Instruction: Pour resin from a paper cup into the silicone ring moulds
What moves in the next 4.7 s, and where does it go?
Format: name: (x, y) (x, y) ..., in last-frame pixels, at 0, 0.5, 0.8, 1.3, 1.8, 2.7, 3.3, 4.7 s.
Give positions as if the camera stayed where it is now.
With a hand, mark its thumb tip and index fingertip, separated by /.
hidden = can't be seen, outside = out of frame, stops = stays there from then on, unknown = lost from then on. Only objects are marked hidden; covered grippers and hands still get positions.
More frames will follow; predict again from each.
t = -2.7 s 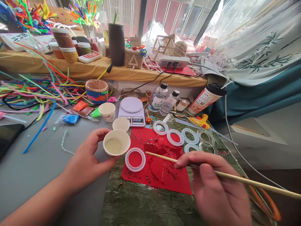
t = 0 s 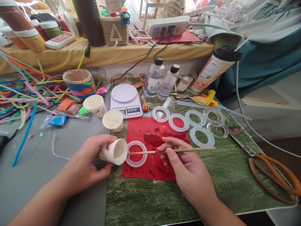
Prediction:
long wooden stick: (169, 151) (171, 154) (171, 154) (172, 156) stops
right hand: (167, 145)/(161, 141) (167, 149)/(162, 148) (167, 149)/(162, 148) (167, 151)/(162, 150) (167, 151)/(162, 151) (169, 152)/(161, 153) (171, 151)/(162, 152) (168, 151)/(162, 152)

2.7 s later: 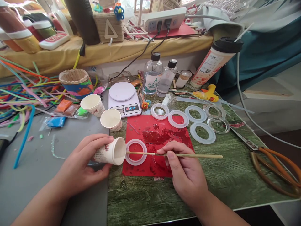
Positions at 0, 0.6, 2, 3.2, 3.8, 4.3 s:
left hand: (106, 156)/(112, 141) (106, 157)/(113, 141) (105, 158)/(115, 144) (104, 159)/(116, 145) (104, 159)/(115, 145) (103, 158)/(105, 140)
right hand: (168, 149)/(160, 150) (170, 148)/(161, 149) (167, 148)/(160, 149) (167, 149)/(161, 151) (165, 149)/(158, 151) (154, 148)/(149, 153)

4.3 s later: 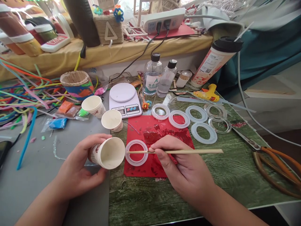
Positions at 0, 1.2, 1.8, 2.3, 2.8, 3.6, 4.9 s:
white printed paper cup: (109, 154) (109, 156) (115, 151) (119, 149) (118, 145) (120, 143) (124, 144)
long wooden stick: (169, 152) (193, 170) (207, 166) (199, 172) (179, 174) (185, 181) hidden
left hand: (104, 159)/(106, 142) (104, 161)/(109, 142) (113, 158)/(112, 139) (117, 156)/(114, 137) (115, 152)/(111, 134) (119, 152)/(117, 133) (122, 150)/(125, 133)
right hand: (155, 149)/(150, 154) (169, 162)/(164, 166) (183, 158)/(175, 152) (179, 163)/(168, 160) (170, 171)/(161, 170) (175, 172)/(165, 173) unknown

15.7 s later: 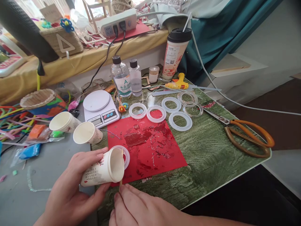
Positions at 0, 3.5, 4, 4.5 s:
right hand: (115, 205)/(114, 202) (116, 206)/(115, 209) unknown

